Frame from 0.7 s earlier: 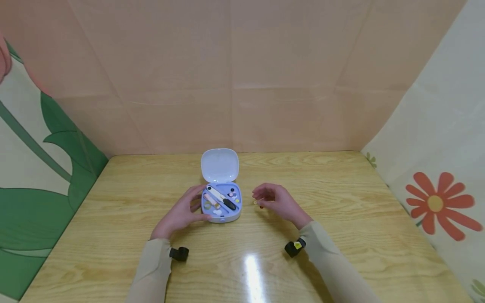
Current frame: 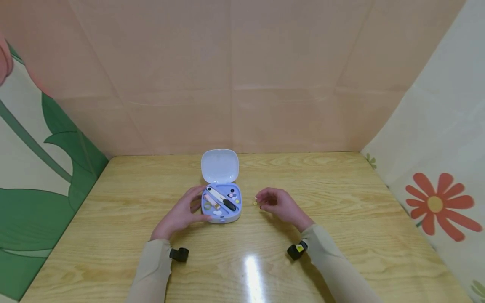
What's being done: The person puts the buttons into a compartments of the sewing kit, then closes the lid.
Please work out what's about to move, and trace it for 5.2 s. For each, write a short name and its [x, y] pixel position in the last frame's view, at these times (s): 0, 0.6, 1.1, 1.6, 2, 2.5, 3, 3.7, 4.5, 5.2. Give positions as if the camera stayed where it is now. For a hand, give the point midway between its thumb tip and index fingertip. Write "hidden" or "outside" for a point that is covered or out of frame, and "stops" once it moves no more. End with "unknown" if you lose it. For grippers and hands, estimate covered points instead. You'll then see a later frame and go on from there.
dark red button: [261, 207] [261, 207] [261, 207] [261, 207] [261, 207] [262, 207] [262, 207] [261, 207] [257, 202] [250, 196]
right hand: [268, 203] [269, 204] [269, 206] [269, 205] [269, 206] [269, 206] [268, 206] [269, 205] [266, 199] [259, 193]

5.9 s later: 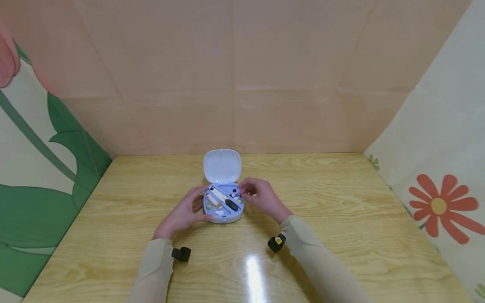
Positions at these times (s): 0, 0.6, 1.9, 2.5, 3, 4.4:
right hand: [249, 192] [246, 193] [246, 194] [251, 193] [259, 193] [265, 196]

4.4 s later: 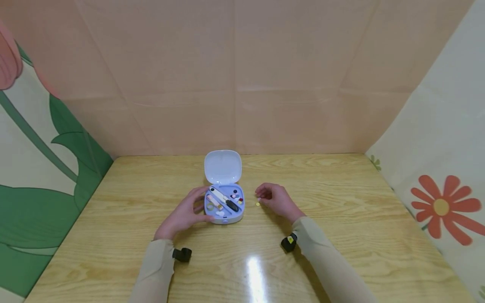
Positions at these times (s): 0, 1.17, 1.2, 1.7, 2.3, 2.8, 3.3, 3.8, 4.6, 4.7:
pale green button: [258, 199] [258, 199] [258, 199] [258, 199] [255, 194] [245, 186] [238, 188] [235, 192] hidden hidden
right hand: [266, 197] [267, 198] [267, 198] [267, 198] [264, 193] [253, 186] [246, 188] [243, 191] [247, 192] [248, 192]

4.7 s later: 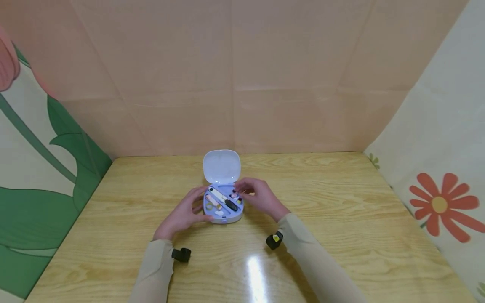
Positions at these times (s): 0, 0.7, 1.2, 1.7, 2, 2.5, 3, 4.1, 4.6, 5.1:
yellow button: [256, 203] [256, 203] [256, 203] [256, 203] [256, 203] [257, 204] [257, 204] [255, 204] [253, 197] [252, 192]
right hand: [246, 191] [256, 192] [262, 196] [265, 201] [265, 202] [265, 202] [265, 202] [264, 203] [262, 197] [262, 193]

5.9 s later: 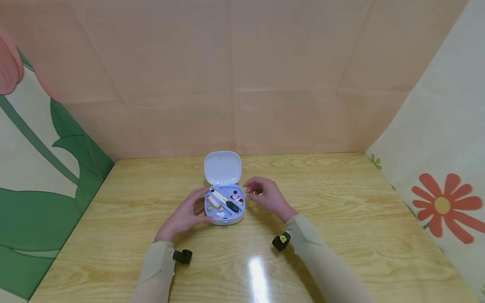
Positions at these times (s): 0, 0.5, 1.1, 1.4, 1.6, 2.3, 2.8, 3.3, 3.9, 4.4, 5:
yellow button: [246, 191] [239, 192] [236, 195] stops
pale blue sewing kit lid: [223, 168] [223, 168] [223, 168] [223, 168] [223, 168] [223, 168] [223, 168] [223, 168] [222, 168] [222, 170] [223, 180]
right hand: [254, 191] [246, 193] [243, 193] [243, 193] [244, 192] [257, 182] [261, 168] [256, 162] [255, 158] [258, 159] [249, 176]

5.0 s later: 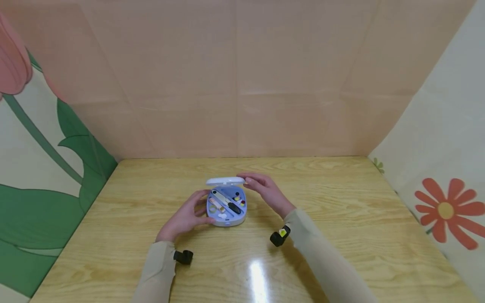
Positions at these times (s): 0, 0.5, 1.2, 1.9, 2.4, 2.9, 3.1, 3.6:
pale blue sewing kit lid: [226, 181] [225, 191] [226, 201] [227, 202] [226, 201] [226, 202] [226, 202] hidden
right hand: [252, 178] [253, 183] [245, 208] [246, 213] [241, 212] [238, 209] [236, 208] unknown

